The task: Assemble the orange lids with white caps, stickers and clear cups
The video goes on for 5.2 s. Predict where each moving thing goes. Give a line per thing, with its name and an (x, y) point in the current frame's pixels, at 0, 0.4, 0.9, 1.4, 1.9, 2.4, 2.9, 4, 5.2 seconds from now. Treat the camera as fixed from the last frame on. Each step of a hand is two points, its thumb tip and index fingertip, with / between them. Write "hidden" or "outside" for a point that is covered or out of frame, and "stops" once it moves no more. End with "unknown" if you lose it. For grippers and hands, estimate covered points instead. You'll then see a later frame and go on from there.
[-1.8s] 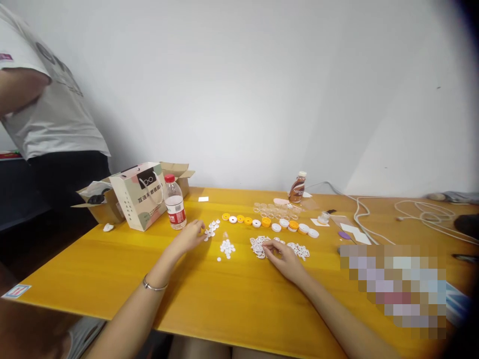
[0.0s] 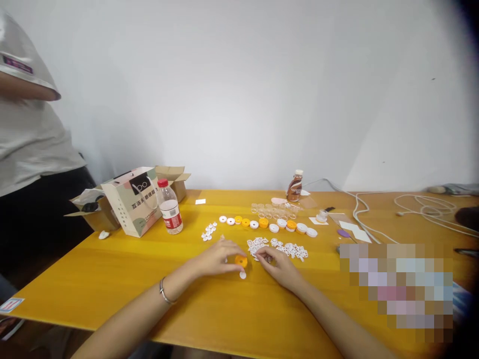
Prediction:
orange lid: (241, 260) (241, 274) (242, 275) (241, 275) (241, 274) (243, 273) (244, 274) (245, 274) (241, 252)
small white plastic gear: hidden hidden hidden hidden (223, 244) (240, 272) hidden hidden (240, 255)
left hand: (244, 271)/(248, 258) (246, 290)/(249, 272) (213, 263)/(213, 260) (220, 239)/(221, 241) (222, 237)/(219, 242) (242, 272)/(241, 269) (239, 272)/(239, 274) (241, 276)/(240, 274) (216, 267)/(217, 265)
right hand: (259, 256)/(256, 259) (258, 258)/(255, 260) (251, 269)/(249, 265) (244, 281)/(242, 271) (245, 280)/(242, 267) (245, 279)/(243, 273) (245, 279)/(243, 272) (244, 279)/(242, 273) (240, 256)/(242, 246)

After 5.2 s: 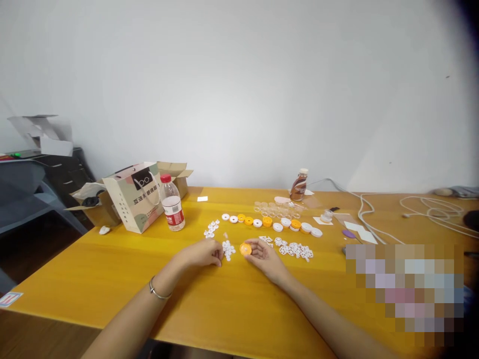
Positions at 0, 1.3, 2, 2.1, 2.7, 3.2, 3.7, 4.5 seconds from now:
orange lid: (245, 249) (249, 248) (249, 249) (249, 249) (250, 249) (250, 252) (243, 257) (243, 260)
small white plastic gear: hidden hidden hidden hidden (221, 253) (230, 252) (240, 251) (241, 257)
left hand: (220, 265)/(220, 262) (224, 245)/(226, 244) (220, 257)/(221, 257) (220, 257)/(222, 255) (216, 254)/(219, 258) (229, 247)/(233, 249) (241, 250)/(243, 252) (243, 255)/(240, 255)

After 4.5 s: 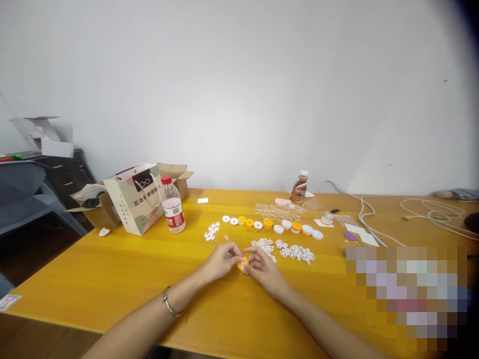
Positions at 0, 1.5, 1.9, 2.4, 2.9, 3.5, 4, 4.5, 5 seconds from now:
orange lid: (243, 263) (240, 266) (239, 267) (240, 270) (248, 259) (245, 268) (251, 251) stops
white round cap: (268, 221) (268, 221) (268, 221) (268, 221) (268, 221) (276, 228) (237, 239) (245, 247) (247, 251)
left hand: (243, 257)/(241, 258) (240, 260)/(244, 261) (238, 262)/(241, 263) (240, 264)/(240, 257) (258, 230)/(260, 231) (274, 229)/(273, 230) (234, 239)/(239, 231) (244, 251)/(246, 239) (249, 254)/(248, 248)
right hand: (243, 264)/(245, 254) (243, 271)/(240, 259) (241, 274)/(238, 262) (242, 276)/(239, 263) (251, 265)/(248, 252) (247, 278)/(244, 263) (251, 257)/(251, 245) (250, 257)/(253, 247) (251, 260)/(249, 252)

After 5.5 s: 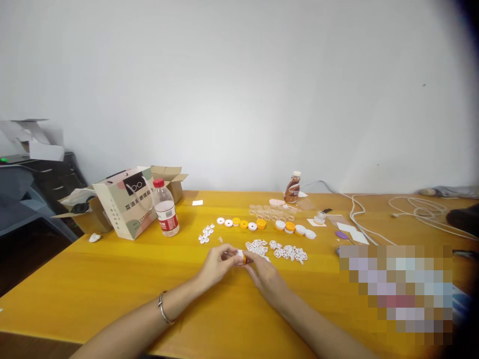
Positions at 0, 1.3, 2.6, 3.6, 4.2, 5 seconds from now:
white round cap: (240, 256) (249, 282) stops
white printed disc: hidden (276, 250) (278, 235) (254, 248) (251, 249) (258, 246)
left hand: (243, 258)/(242, 256) (251, 265)/(255, 260) (247, 252)/(245, 249) (247, 253)/(248, 246) stops
right hand: (247, 265)/(240, 254) (281, 253)/(276, 251) (278, 233)/(277, 236) (258, 245)/(256, 244) (255, 248)/(256, 247) (261, 244)/(266, 240)

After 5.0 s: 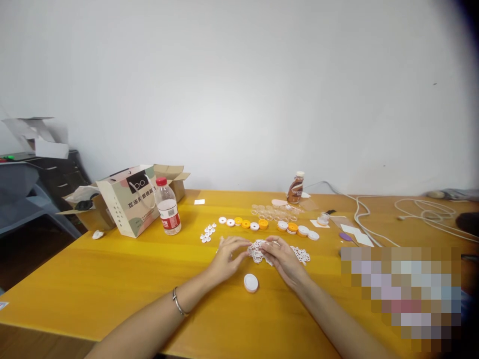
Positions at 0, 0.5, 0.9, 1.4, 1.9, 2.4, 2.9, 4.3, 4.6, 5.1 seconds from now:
white printed disc: (260, 246) (263, 243) (262, 243) (255, 244) (253, 245) (252, 248) (251, 253) (251, 249) (248, 245) (250, 272)
small white printed piece: hidden hidden (253, 257) (243, 245) (242, 243) (244, 246) (246, 249) (249, 248) (245, 243) (249, 271)
left hand: (249, 254)/(254, 245) (253, 260)/(257, 261) (254, 262)/(256, 262) (243, 240)/(242, 238) (246, 246)/(247, 243) (248, 248)/(248, 241) (248, 251)/(249, 246) (251, 250)/(250, 248) (247, 245)/(246, 242) (254, 276)/(256, 274)
right hand: (264, 244)/(269, 240) (264, 242)/(267, 235) (265, 240)/(267, 238) (258, 246)/(260, 243) (254, 251)/(254, 242) (252, 253)/(253, 245) (250, 259)/(250, 248) (254, 250)/(254, 250) (253, 257)/(253, 249) (252, 292)/(250, 276)

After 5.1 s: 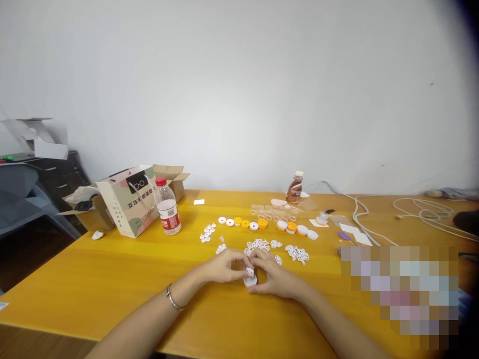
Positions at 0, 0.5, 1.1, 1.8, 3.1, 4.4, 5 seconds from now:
white round cap: (250, 280) (251, 279) (251, 278) (258, 250) (253, 256) (249, 261) (249, 259)
white printed disc: (249, 271) (250, 273) (251, 274) (258, 248) hidden hidden hidden
clear plastic cup: hidden hidden (256, 209) (258, 209) (248, 251) (246, 257) (244, 257)
left hand: (253, 275)/(255, 273) (251, 280)/(252, 276) (253, 280)/(255, 268) (258, 212)/(260, 205) (248, 250)/(252, 243) (245, 262)/(254, 247) (245, 259)/(247, 247)
right hand: (251, 291)/(249, 275) (250, 290)/(251, 276) (253, 283)/(252, 272) (257, 257)/(255, 244) (251, 260)/(246, 254) (251, 262)/(246, 268) (248, 264)/(243, 264)

